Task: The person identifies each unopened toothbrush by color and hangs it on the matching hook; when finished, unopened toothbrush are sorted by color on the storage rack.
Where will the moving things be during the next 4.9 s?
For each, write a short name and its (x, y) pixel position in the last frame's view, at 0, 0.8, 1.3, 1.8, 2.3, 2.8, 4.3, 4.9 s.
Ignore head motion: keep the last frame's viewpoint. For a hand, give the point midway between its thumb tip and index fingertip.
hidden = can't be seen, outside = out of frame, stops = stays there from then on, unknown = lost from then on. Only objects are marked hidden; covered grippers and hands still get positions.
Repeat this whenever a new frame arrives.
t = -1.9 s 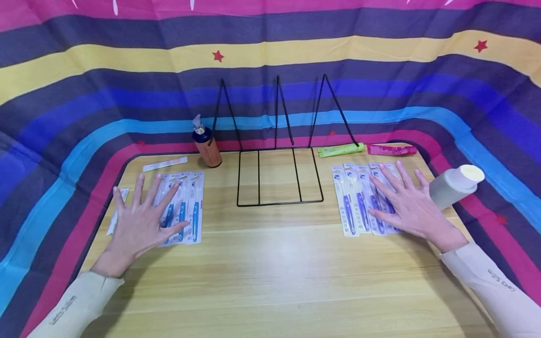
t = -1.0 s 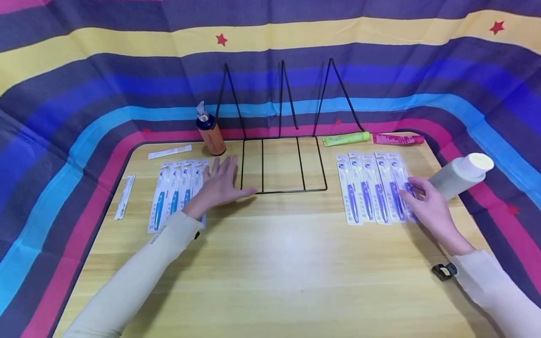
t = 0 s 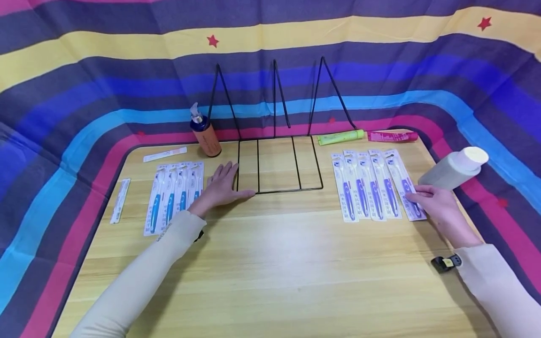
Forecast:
packaged purple toothbrush: (405, 185) (357, 183) (314, 163) (290, 154) (281, 124) (277, 102) (275, 97) (275, 97)
right hand: (412, 192) (370, 190) (324, 185) (302, 174) (288, 142) (286, 113) (395, 173) (391, 187)

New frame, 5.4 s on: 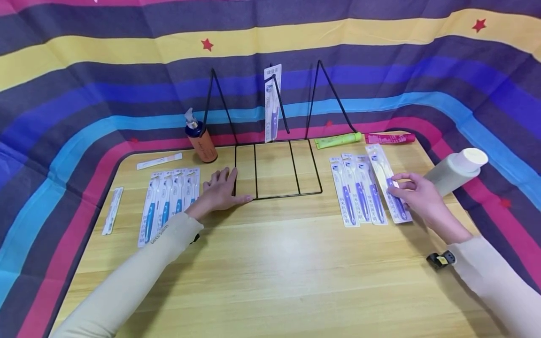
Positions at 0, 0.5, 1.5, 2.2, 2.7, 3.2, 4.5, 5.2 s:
packaged purple toothbrush: (389, 183) (330, 181) (285, 149) (277, 116) (272, 112) stops
packaged purple toothbrush: (372, 191) (372, 191) (372, 191) (372, 191) (372, 191) (372, 191) (380, 185) (321, 176)
right hand: (391, 185) (341, 195) (292, 168) (287, 131) (315, 133) (363, 156) (381, 183) (326, 189)

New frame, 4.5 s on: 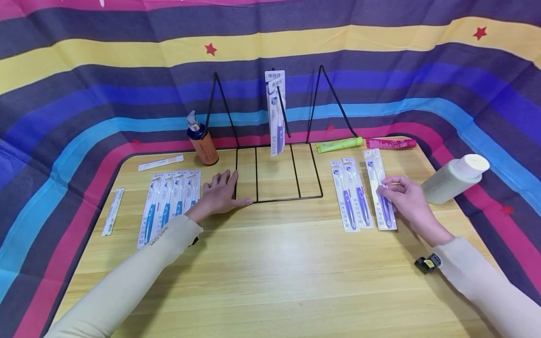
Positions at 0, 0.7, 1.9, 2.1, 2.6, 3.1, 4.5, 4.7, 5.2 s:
packaged purple toothbrush: (381, 190) (322, 180) (281, 131) (282, 127) (277, 125) stops
packaged purple toothbrush: (358, 193) (358, 193) (358, 193) (358, 193) (358, 193) (359, 194) (340, 198) (324, 189) (294, 168)
right hand: (382, 187) (327, 193) (288, 141) (289, 139) (326, 148) (360, 178) (345, 202) (330, 199) (300, 184)

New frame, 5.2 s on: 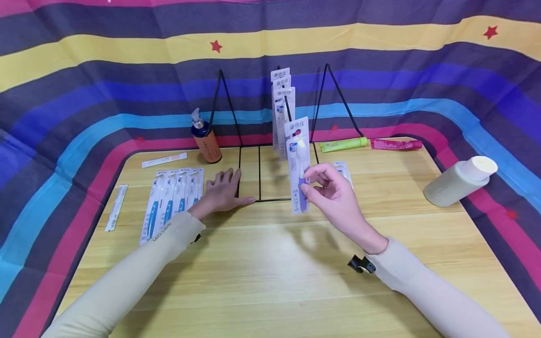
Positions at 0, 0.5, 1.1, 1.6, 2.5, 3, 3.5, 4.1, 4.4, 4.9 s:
packaged purple toothbrush: (299, 166) (291, 155) (283, 133) stops
packaged purple toothbrush: (344, 173) (344, 173) (344, 173) (344, 173) (349, 197) (348, 204) (324, 192) (307, 168) (293, 164) (291, 147)
right hand: (304, 183) (297, 167) (291, 150) (325, 159) (354, 199) (350, 206) (331, 209) (309, 192) (298, 185) (297, 166)

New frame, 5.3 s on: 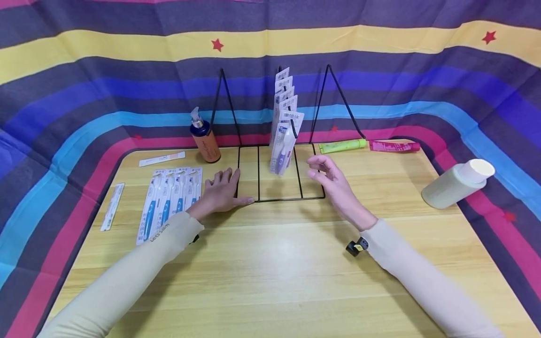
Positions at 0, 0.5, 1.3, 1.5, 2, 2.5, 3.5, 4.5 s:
packaged blue toothbrush: (150, 207) (150, 207) (150, 207) (149, 207) (148, 208) (141, 208) (169, 166) (214, 161)
right hand: (308, 167) (316, 180) (316, 182) unknown

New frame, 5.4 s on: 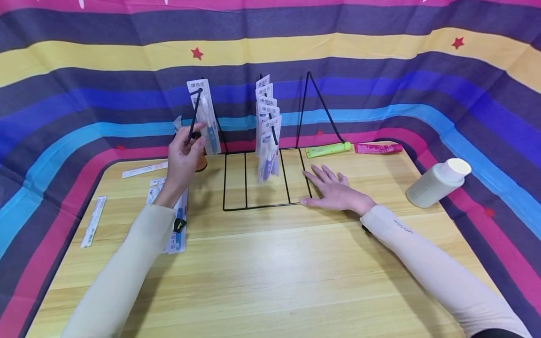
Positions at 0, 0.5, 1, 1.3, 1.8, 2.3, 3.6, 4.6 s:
packaged blue toothbrush: (154, 191) (154, 191) (154, 191) (154, 191) (150, 218) (147, 218) (163, 173) (194, 175)
left hand: (201, 129) (200, 123) (179, 141) (157, 163) (148, 201) (140, 210) (152, 178) (185, 185)

